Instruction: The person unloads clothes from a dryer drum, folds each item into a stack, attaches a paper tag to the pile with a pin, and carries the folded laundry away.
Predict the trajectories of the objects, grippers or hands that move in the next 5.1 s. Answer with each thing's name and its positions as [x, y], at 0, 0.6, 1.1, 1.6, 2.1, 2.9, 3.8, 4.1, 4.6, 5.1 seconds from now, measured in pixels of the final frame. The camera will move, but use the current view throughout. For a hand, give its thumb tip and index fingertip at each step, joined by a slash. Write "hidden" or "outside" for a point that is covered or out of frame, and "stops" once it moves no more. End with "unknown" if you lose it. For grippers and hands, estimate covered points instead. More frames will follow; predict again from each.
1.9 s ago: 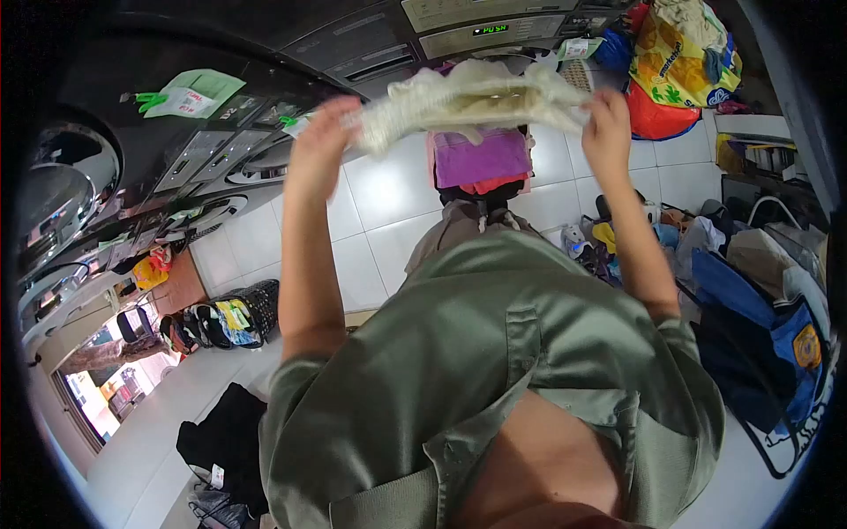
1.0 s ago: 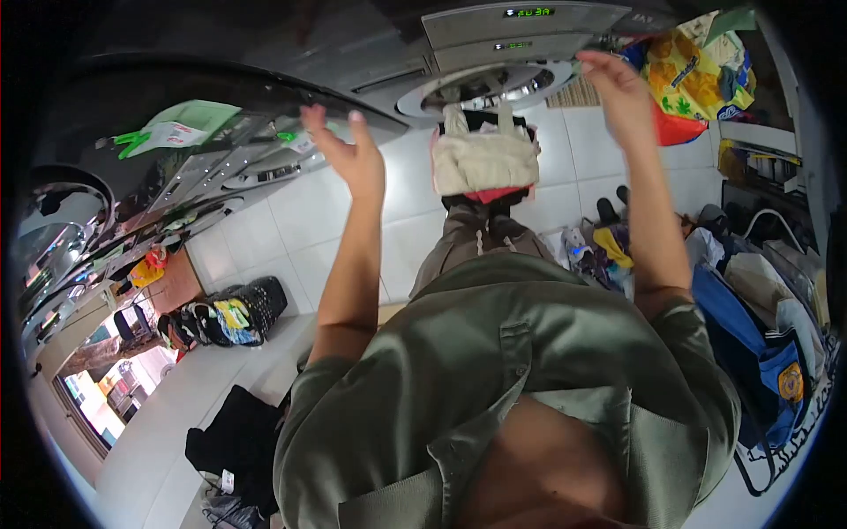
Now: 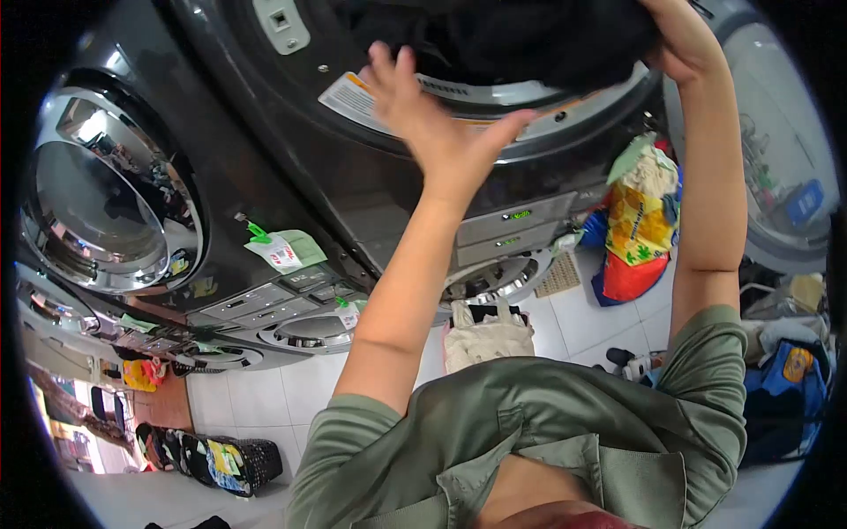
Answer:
black top: [529, 40] [554, 218] [568, 247] [562, 242] [511, 386] [483, 328] stops
small dark navy garment: hidden hidden hidden hidden hidden hidden [420, 38] [492, 9] [539, 234] [488, 334]
left hand: [527, 117]/[407, 53] [551, 212]/[557, 200] [582, 200]/[583, 189] [523, 206]/[531, 198] [465, 364]/[472, 362] [458, 351]/[455, 333] [380, 133]/[362, 117] [416, 127]/[355, 103] [486, 260]/[489, 236] [473, 367]/[472, 352]
right hand: outside [688, 180]/[700, 175] [610, 242]/[617, 204] [694, 271]/[693, 259] [601, 400]/[594, 398] [551, 329]/[548, 315] [442, 24]/[439, 20] outside [579, 239]/[568, 219] [533, 374]/[529, 368]

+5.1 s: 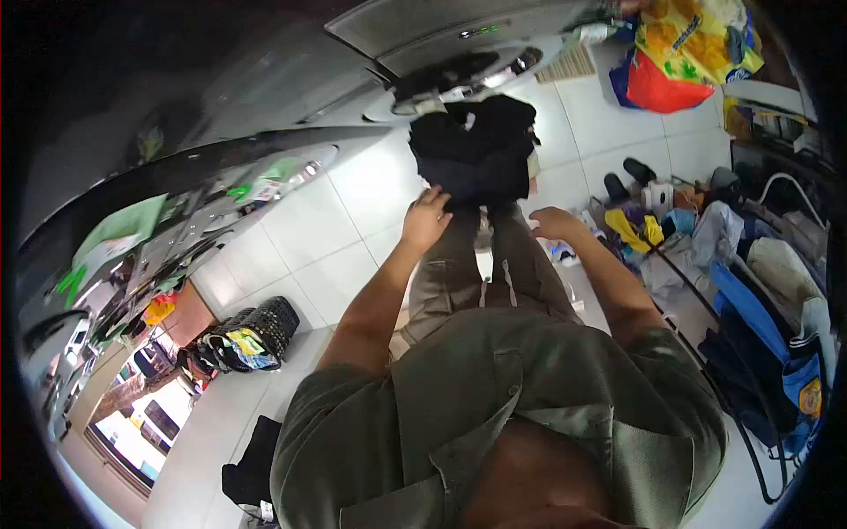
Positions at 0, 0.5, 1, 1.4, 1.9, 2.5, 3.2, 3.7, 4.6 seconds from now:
gray pants: hidden hidden hidden hidden [715, 447] [355, 523] [346, 506] [288, 449] [229, 453]

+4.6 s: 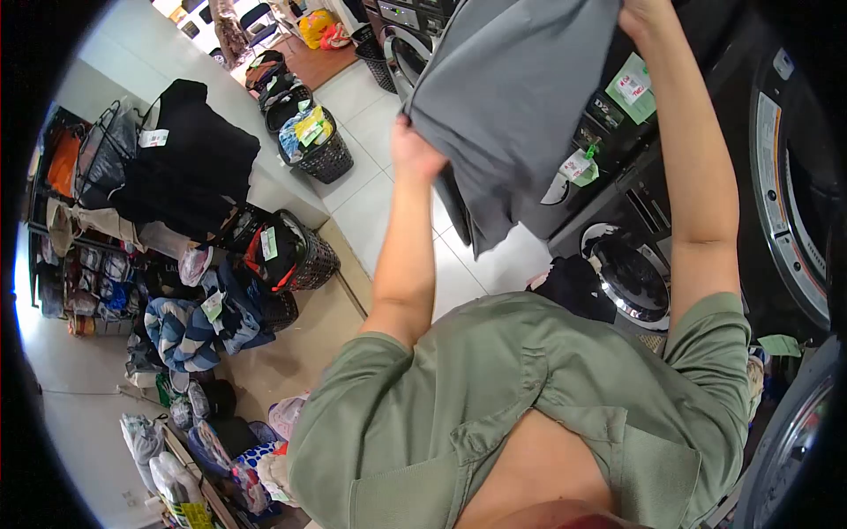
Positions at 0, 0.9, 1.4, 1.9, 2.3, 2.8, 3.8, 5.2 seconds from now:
gray pants: [510, 106] [519, 283] [601, 310] [560, 323] [584, 303] stops
black shorts: hidden hidden hidden hidden hidden hidden [796, 202] [645, 327]
left hand: [412, 106]/[443, 94] [492, 267]/[488, 274] [615, 248]/[606, 246] [542, 306]/[534, 310] [585, 281]/[582, 262] [768, 345]/[781, 348] [785, 179]/[787, 159] [692, 273]/[664, 273]
right hand: outside [607, 301]/[584, 294] [666, 358]/[664, 352] [568, 364]/[561, 364] [669, 338]/[664, 341] [773, 347]/[781, 355] [820, 200]/[820, 202] [754, 363]/[747, 352]

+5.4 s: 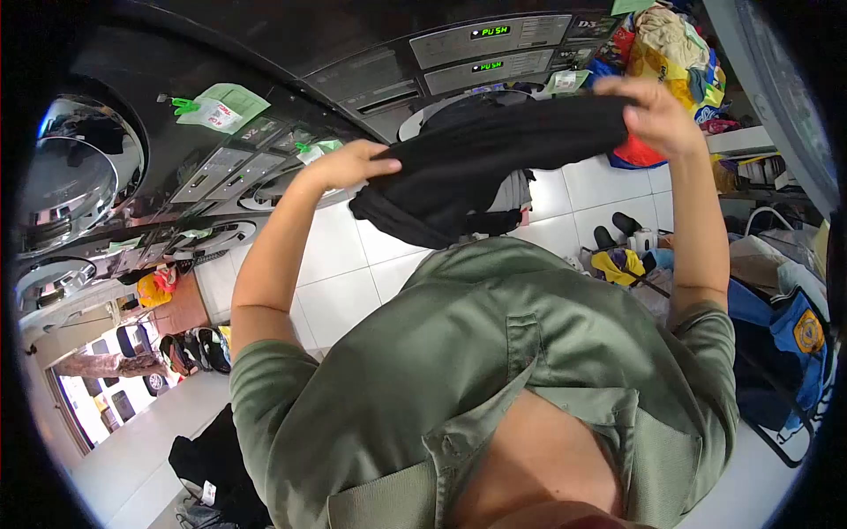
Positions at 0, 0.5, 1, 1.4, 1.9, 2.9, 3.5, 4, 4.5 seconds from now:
black shorts: [483, 156] [475, 143] [476, 174] stops
black garment with white lines: hidden hidden hidden hidden outside [625, 154] [534, 263] [568, 385] [610, 328]
left hand: [401, 165]/[394, 169] [365, 147]/[358, 136] [432, 231]/[442, 205] outside outside [544, 178]/[552, 151] [497, 242]/[513, 208] [462, 371]/[501, 363] [197, 407]/[226, 280]
right hand: [629, 112]/[598, 97] [580, 117]/[580, 111] [537, 225]/[532, 214] unknown

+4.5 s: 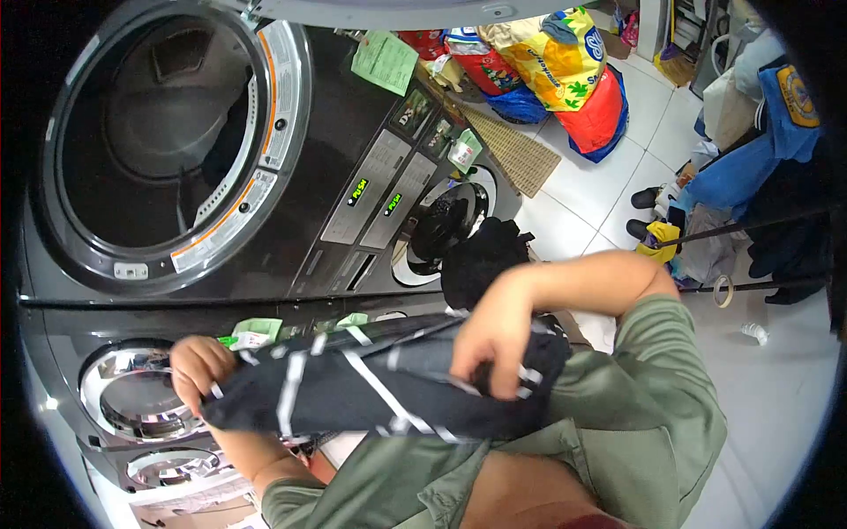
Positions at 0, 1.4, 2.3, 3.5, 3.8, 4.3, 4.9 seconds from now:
black garment with white lines: [384, 384] [475, 303] [473, 272] stops
navy blue pants: hidden hidden hidden [140, 127] [182, 128] [356, 283] [374, 336]
left hand: [193, 408]/[205, 396] [444, 388]/[443, 382] [201, 227]/[190, 223] [185, 175]/[138, 189] [205, 182]/[191, 176] [402, 324]/[408, 300] [380, 403]/[386, 383]
right hand: [510, 407]/[477, 401] [543, 292]/[540, 286] [257, 199]/[253, 190] unknown

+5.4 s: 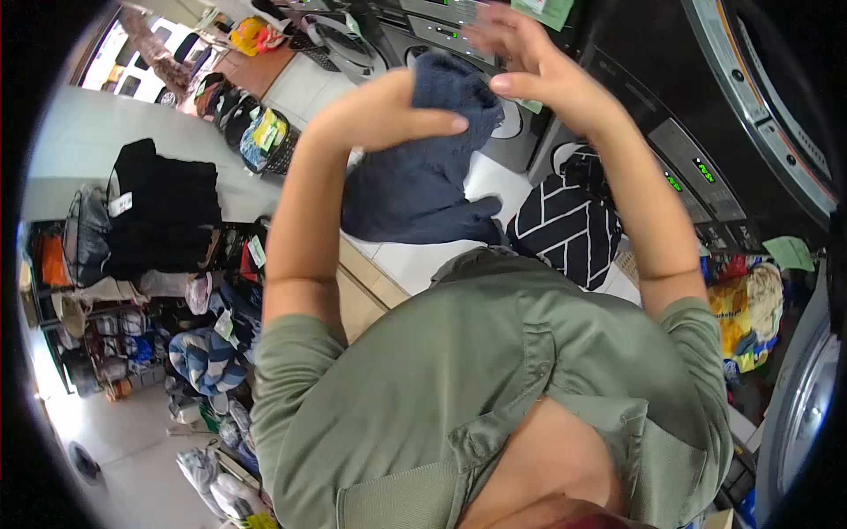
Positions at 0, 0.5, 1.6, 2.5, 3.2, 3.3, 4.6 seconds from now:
navy blue pants: [423, 165] [435, 92] [630, 65] [616, 119] [523, 159] [500, 209] [582, 240]
left hand: [459, 128]/[466, 103] [344, 129]/[347, 107] [556, 206]/[544, 184] [510, 145]/[539, 151] [490, 228]/[498, 239] [476, 224]/[493, 236] [573, 212]/[562, 200]
right hand: [490, 94]/[477, 60] [549, 20]/outside [711, 9]/outside [727, 90]/[723, 52] [602, 176]/[568, 172] [571, 243]/[538, 251] [611, 244]/[623, 257]

